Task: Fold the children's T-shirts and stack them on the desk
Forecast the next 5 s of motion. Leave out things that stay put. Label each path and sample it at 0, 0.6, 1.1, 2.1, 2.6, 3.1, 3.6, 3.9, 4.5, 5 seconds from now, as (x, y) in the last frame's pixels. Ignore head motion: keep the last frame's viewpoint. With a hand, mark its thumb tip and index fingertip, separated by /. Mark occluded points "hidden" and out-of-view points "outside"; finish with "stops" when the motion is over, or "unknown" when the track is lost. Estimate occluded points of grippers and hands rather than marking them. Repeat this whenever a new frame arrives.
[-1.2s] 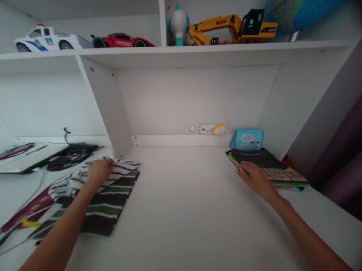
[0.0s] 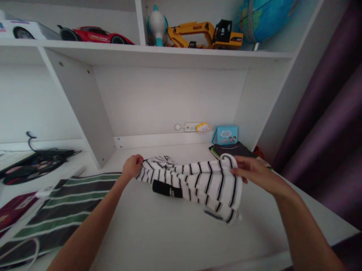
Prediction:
white T-shirt with black stripes: (192, 184) (185, 212) (166, 193) (167, 167) (178, 181) (178, 182) (179, 181) (179, 172) (187, 130) (176, 120)
left hand: (142, 163)/(144, 162) (165, 198)/(174, 193) (127, 162)/(135, 162) (135, 164)/(139, 163) (159, 176)/(159, 168) (145, 187)/(144, 190) (148, 187)/(152, 179) (134, 150)/(135, 150) (49, 57)/(64, 59) (97, 94)/(99, 89)
right hand: (230, 172)/(230, 174) (168, 181)/(169, 176) (194, 149)/(188, 148) (204, 157)/(201, 158) (203, 170)/(201, 167) (211, 195)/(209, 196) (213, 194)/(212, 195) (226, 158)/(226, 157) (325, 21)/(324, 23) (247, 97)/(248, 90)

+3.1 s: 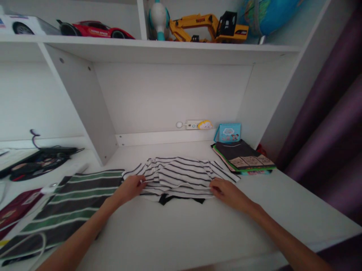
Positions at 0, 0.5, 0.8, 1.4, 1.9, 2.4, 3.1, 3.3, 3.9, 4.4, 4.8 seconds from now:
white T-shirt with black stripes: (180, 178) (181, 178) (181, 169) (190, 126) (179, 117) (183, 196) (184, 190) (182, 187) (178, 187) (178, 192) (178, 190)
left hand: (147, 184)/(146, 186) (151, 184)/(154, 176) (136, 147)/(138, 147) (49, 50)/(63, 53) (98, 89)/(101, 84) (132, 227)/(137, 219) (164, 165)/(159, 157) (164, 164)/(158, 157) (162, 164)/(154, 156) (163, 163)/(157, 155) (170, 193)/(168, 178)
right hand: (213, 192)/(212, 193) (216, 191)/(214, 192) (229, 155)/(229, 154) (344, 5)/(343, 7) (252, 91)/(254, 84) (253, 222)/(243, 216) (207, 149)/(205, 151) (200, 149)/(201, 150) (186, 157)/(188, 153) (191, 181)/(193, 169) (189, 189)/(191, 175)

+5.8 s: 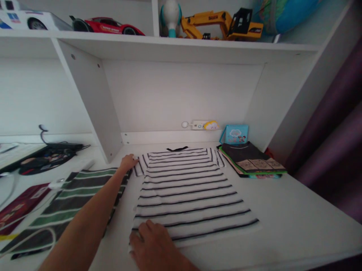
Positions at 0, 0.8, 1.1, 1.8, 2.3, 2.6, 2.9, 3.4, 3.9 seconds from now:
white T-shirt with black stripes: (184, 192) (184, 192) (195, 193) (196, 194) (196, 195) (198, 193) (194, 193) (190, 195) (186, 193)
left hand: (138, 160)/(135, 158) (143, 148)/(143, 148) (168, 145)/(167, 144) (173, 170)/(172, 162) (177, 164)/(175, 163) (179, 160)/(175, 157) (182, 165)/(178, 159) (176, 156)/(176, 152) (190, 144)/(187, 146)
right hand: (129, 260)/(133, 244) (142, 251)/(136, 246) (182, 240)/(176, 235) (222, 162)/(223, 163) (218, 162)/(221, 164) (218, 159)/(219, 162) (201, 149)/(200, 147) (209, 189)/(208, 175) (227, 232)/(209, 218)

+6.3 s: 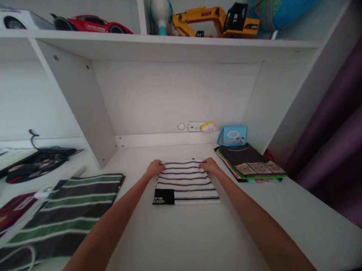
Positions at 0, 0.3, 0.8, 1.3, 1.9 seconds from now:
white T-shirt with black stripes: (186, 181) (185, 151) (184, 203) (186, 203) (215, 181)
left hand: (165, 166)/(164, 162) (159, 151)/(158, 145) (188, 241)/(196, 224) (151, 192)/(150, 190) (193, 174)/(191, 170)
right hand: (199, 164)/(203, 164) (212, 155)/(212, 153) (201, 187)/(193, 184) (206, 183)/(208, 183) (234, 165)/(230, 161)

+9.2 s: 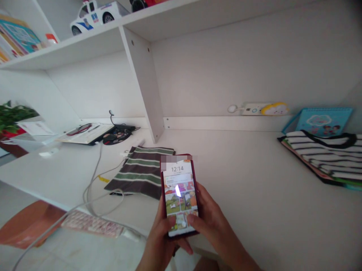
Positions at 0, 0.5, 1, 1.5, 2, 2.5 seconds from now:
left hand: (174, 216)/(170, 189) (183, 232)/(168, 192) (190, 241)/(160, 192) (181, 235)/(168, 193) (166, 215)/(169, 188) (167, 215)/(170, 188)
right hand: (189, 214)/(187, 182) (204, 188)/(187, 189) (201, 188)/(187, 181) (196, 167)/(190, 159) (202, 177)/(186, 175) (200, 179)/(184, 178)

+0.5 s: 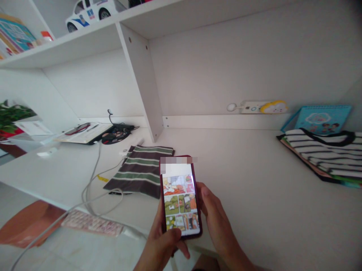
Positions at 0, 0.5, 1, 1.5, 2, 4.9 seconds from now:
smartphone in a dark red case: (180, 197) (180, 198) (183, 199) (178, 196) (178, 197) (84, 170)
left hand: (182, 231)/(167, 191) (189, 240)/(159, 192) (180, 234)/(167, 192) (164, 215)/(168, 187) (165, 214)/(168, 187) (75, 173)/(80, 162)
right hand: (202, 187)/(186, 188) (200, 187)/(185, 180) (195, 166)/(189, 158) (200, 176)/(185, 174) (199, 178)/(183, 177) (157, 196)/(151, 185)

